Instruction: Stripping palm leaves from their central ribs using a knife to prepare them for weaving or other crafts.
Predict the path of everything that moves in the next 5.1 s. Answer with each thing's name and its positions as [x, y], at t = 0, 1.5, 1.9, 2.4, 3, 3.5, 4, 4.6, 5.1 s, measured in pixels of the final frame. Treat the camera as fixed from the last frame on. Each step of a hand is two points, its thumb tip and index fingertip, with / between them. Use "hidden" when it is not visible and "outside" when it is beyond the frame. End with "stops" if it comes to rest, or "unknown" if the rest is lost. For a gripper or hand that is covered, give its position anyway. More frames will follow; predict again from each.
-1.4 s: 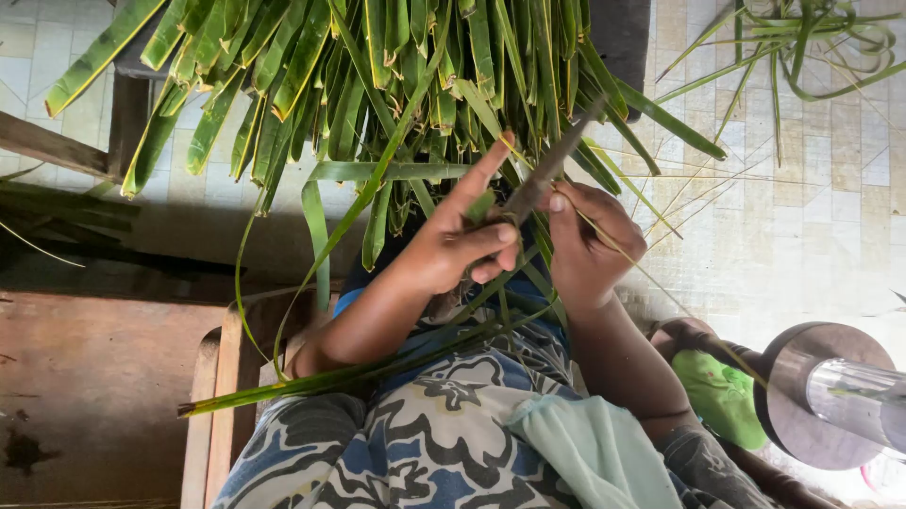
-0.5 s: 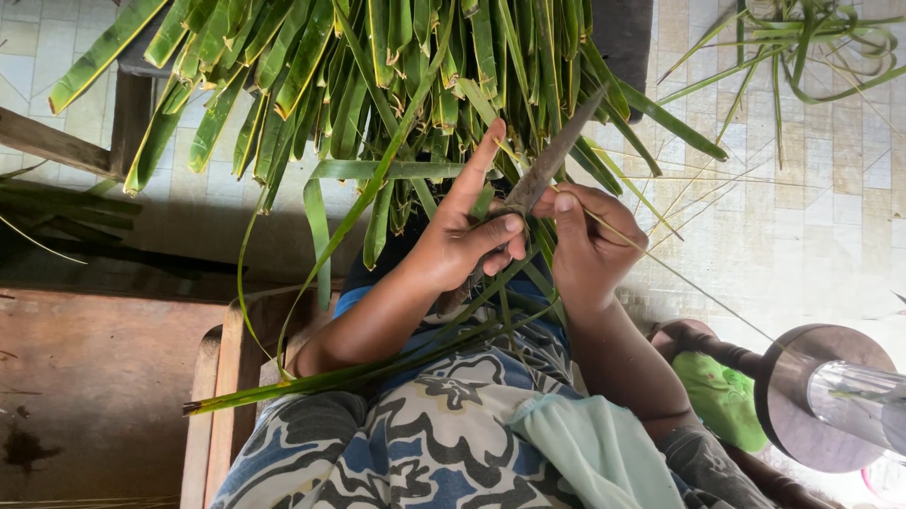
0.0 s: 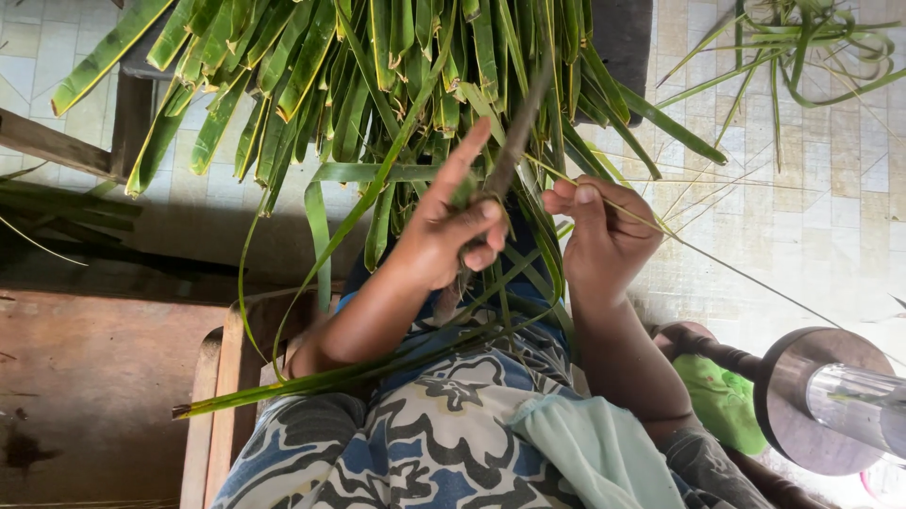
knife with pointed blade: [498, 181] [480, 162] [498, 173] [483, 167] [494, 178] [488, 168] [477, 165] [514, 193] [482, 179]
thin yellow palm rib: [654, 228] [637, 234] [622, 255] [636, 256] [632, 258] [592, 308] [613, 261] [632, 230] [603, 189]
left hand: [496, 207]/[487, 121] [480, 186]/[466, 116] [496, 199]/[495, 132] [475, 195]/[484, 135] [486, 205]/[489, 140] [483, 200]/[477, 141] [472, 191]/[474, 138] [515, 225]/[496, 139] [486, 194]/[484, 150]
right hand: [585, 187]/[581, 180] [562, 192]/[559, 187] [548, 199]/[548, 194] [557, 195]/[555, 193] [558, 199]/[555, 194] [524, 217]/[522, 210] [555, 207]/[541, 195] [562, 193]/[560, 185] [580, 176]/[564, 177]

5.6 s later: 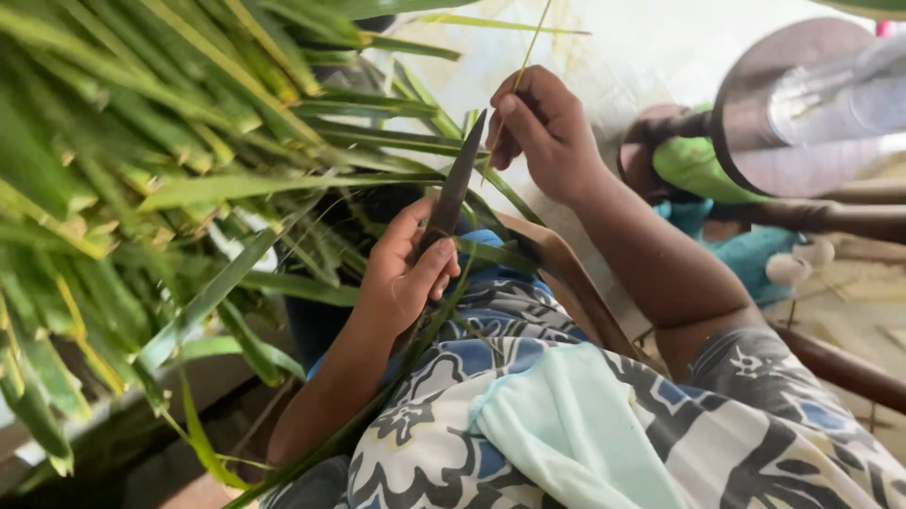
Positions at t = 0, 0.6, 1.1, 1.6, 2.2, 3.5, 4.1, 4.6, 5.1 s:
knife with pointed blade: [443, 219] [486, 210] [483, 205] [479, 203] [448, 203] [351, 200] [370, 219] [379, 239] [365, 223]
thin yellow palm rib: [527, 59] [585, 101] [576, 120] [584, 132] [602, 102] hidden hidden hidden hidden
long green palm leaf with rib: hidden hidden hidden hidden hidden [159, 155] [168, 176] [96, 227] [214, 149]
left hand: [445, 242]/[447, 194] [488, 229]/[488, 196] [484, 220]/[486, 194] [480, 216]/[482, 193] [448, 223]/[451, 187] [346, 225]/[344, 173] [359, 241]/[360, 183] [362, 260]/[367, 215] [354, 246]/[343, 197]
right hand: [505, 98]/[501, 109] [564, 139]/[568, 145] [570, 149]/[572, 154] [563, 171]/[564, 174] [541, 165]/[543, 165] [344, 199]/[328, 204] [370, 184]/[371, 216] [383, 212]/[405, 243] [372, 209]/[374, 239]

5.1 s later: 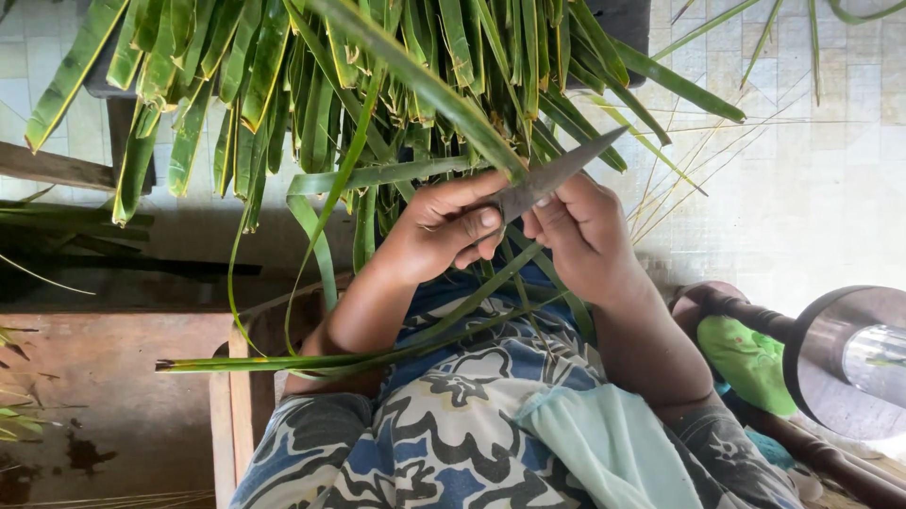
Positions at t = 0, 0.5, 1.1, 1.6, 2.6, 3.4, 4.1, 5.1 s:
knife with pointed blade: [514, 201] [512, 181] [488, 152] [499, 174] [507, 175] [498, 168] [490, 174] [482, 157]
long green palm leaf with rib: [425, 85] [479, 82] [474, 89] [479, 93] [483, 96] [476, 97] [473, 108] [463, 99]
left hand: [490, 218]/[508, 170] [491, 203]/[503, 155] [469, 180]/[476, 131] [485, 196]/[495, 148] [490, 200]/[502, 158] [483, 196]/[497, 155] [481, 194]/[495, 145] [476, 185]/[488, 141]
right hand: [540, 190]/[524, 217] [535, 185]/[512, 195] [518, 206]/[506, 189] [534, 198]/[509, 175] [521, 188]/[500, 167] [517, 198]/[503, 179] [520, 202]/[510, 186] [515, 202]/[502, 188]

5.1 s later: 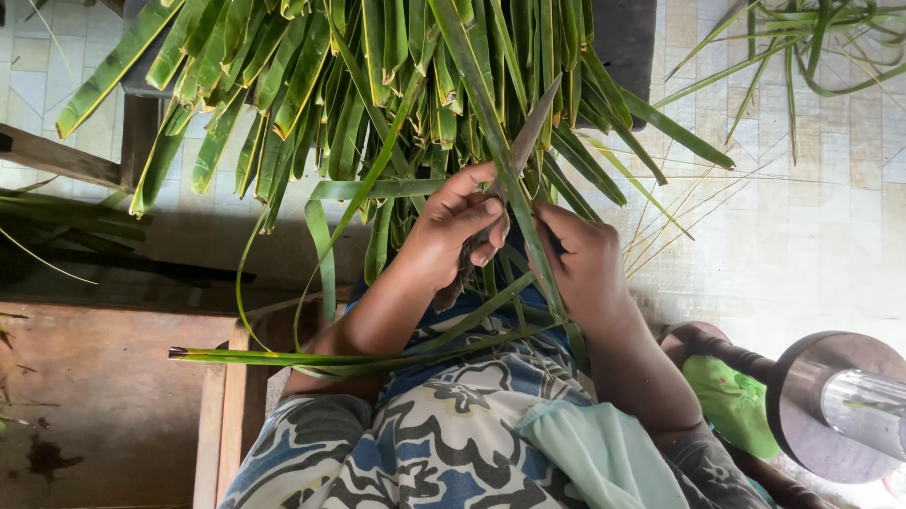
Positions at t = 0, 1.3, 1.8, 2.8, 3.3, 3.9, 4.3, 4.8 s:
knife with pointed blade: [503, 181] [498, 173] [507, 178] [487, 169] [508, 178] [525, 185] [524, 183] [516, 176]
long green palm leaf with rib: [491, 127] [489, 155] [497, 162] [480, 162] [498, 164] [512, 165] [511, 167] [505, 168]
left hand: [495, 206]/[509, 167] [486, 205]/[501, 172] [494, 207]/[510, 175] [479, 194]/[492, 164] [499, 204]/[512, 175] [509, 216]/[525, 185] [509, 212]/[525, 185] [504, 204]/[518, 175]
right hand: [532, 223]/[521, 210] [518, 228]/[509, 214] [526, 231]/[524, 251] [520, 235]/[518, 240] [525, 222]/[521, 234] [533, 218]/[525, 210] [531, 217]/[522, 214] [521, 209]/[517, 199]

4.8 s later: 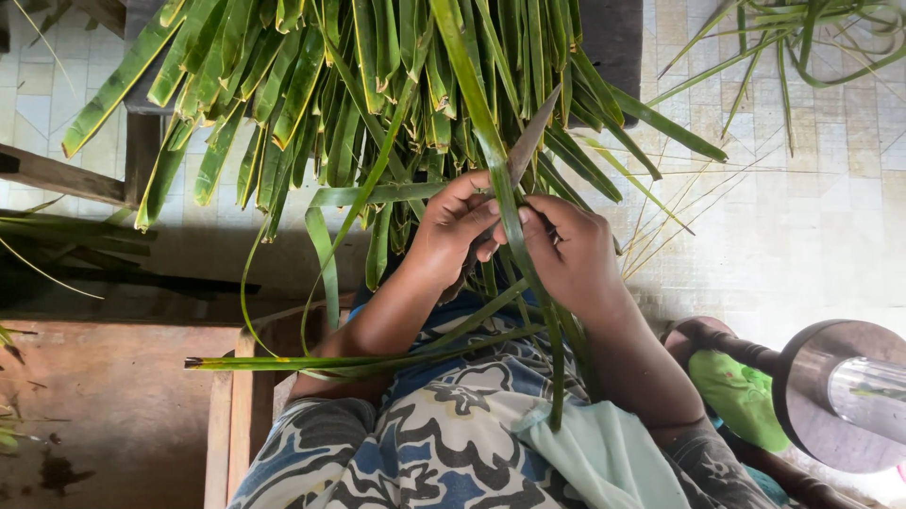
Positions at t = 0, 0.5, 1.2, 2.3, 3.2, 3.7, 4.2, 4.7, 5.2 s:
knife with pointed blade: [510, 177] [521, 203] [485, 169] [483, 167] [465, 160] [444, 151] [407, 141] [473, 179] [523, 238]
long green palm leaf with rib: [498, 170] [503, 174] [498, 197] [502, 199] [502, 216] [505, 231] [530, 219] [531, 198] [524, 210]
left hand: [499, 205]/[512, 176] [506, 230]/[520, 180] [476, 196]/[483, 157] [471, 198]/[478, 160] [461, 183]/[468, 148] [441, 167]/[448, 134] [407, 153]/[412, 128] [469, 195]/[488, 155] [505, 257]/[540, 207]
right hand: [514, 209]/[511, 199] [531, 211]/[521, 208] [517, 229]/[519, 221] [512, 225]/[517, 215] [508, 236]/[514, 229] [515, 251]/[522, 246] [542, 240]/[543, 240] [544, 200]/[531, 223] [542, 216]/[533, 236]

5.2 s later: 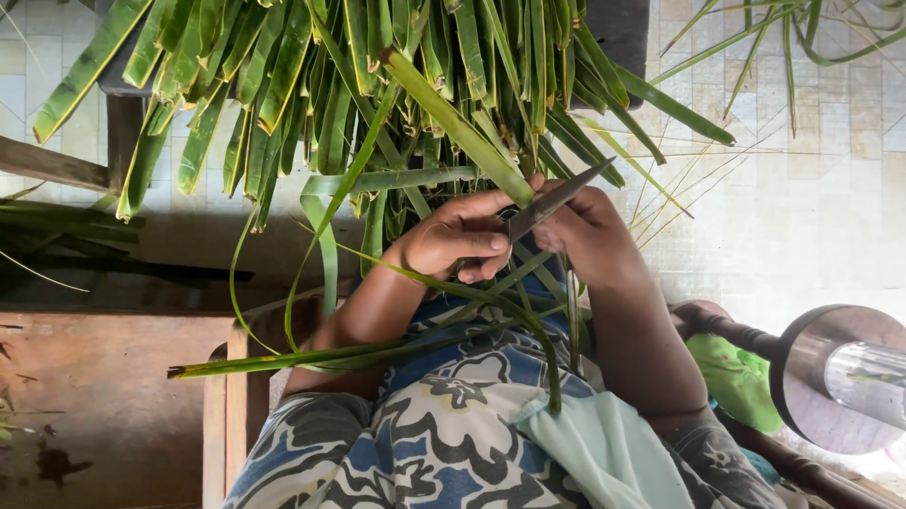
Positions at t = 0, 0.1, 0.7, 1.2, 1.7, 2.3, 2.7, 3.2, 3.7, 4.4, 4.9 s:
knife with pointed blade: [520, 225] [519, 224] [514, 205] [502, 172] [482, 170] [505, 205] [513, 209] [499, 183] [481, 160] [450, 147] [431, 135]
long green palm leaf with rib: [521, 195] [521, 196] [525, 189] [516, 194] [515, 197] [531, 196] [533, 204] [510, 203] [499, 213] [489, 223] [485, 229]
left hand: [501, 245]/[538, 192] [501, 245]/[537, 198] [507, 222]/[522, 169] [488, 205]/[494, 151] [478, 194]/[485, 138] [498, 230]/[513, 156] [504, 229]/[522, 173] [492, 207]/[502, 150] [473, 187]/[479, 132] [442, 168]/[444, 117] [428, 156]/[427, 104]
right hand: [540, 201]/[530, 222] [541, 200]/[537, 230] [539, 200]/[531, 223] [520, 208]/[512, 235] [517, 213]/[505, 231] [535, 192]/[520, 186] [541, 200]/[528, 181] [521, 208]/[514, 198] [511, 215]/[502, 206] [492, 226]/[485, 215] [491, 235]/[484, 226]

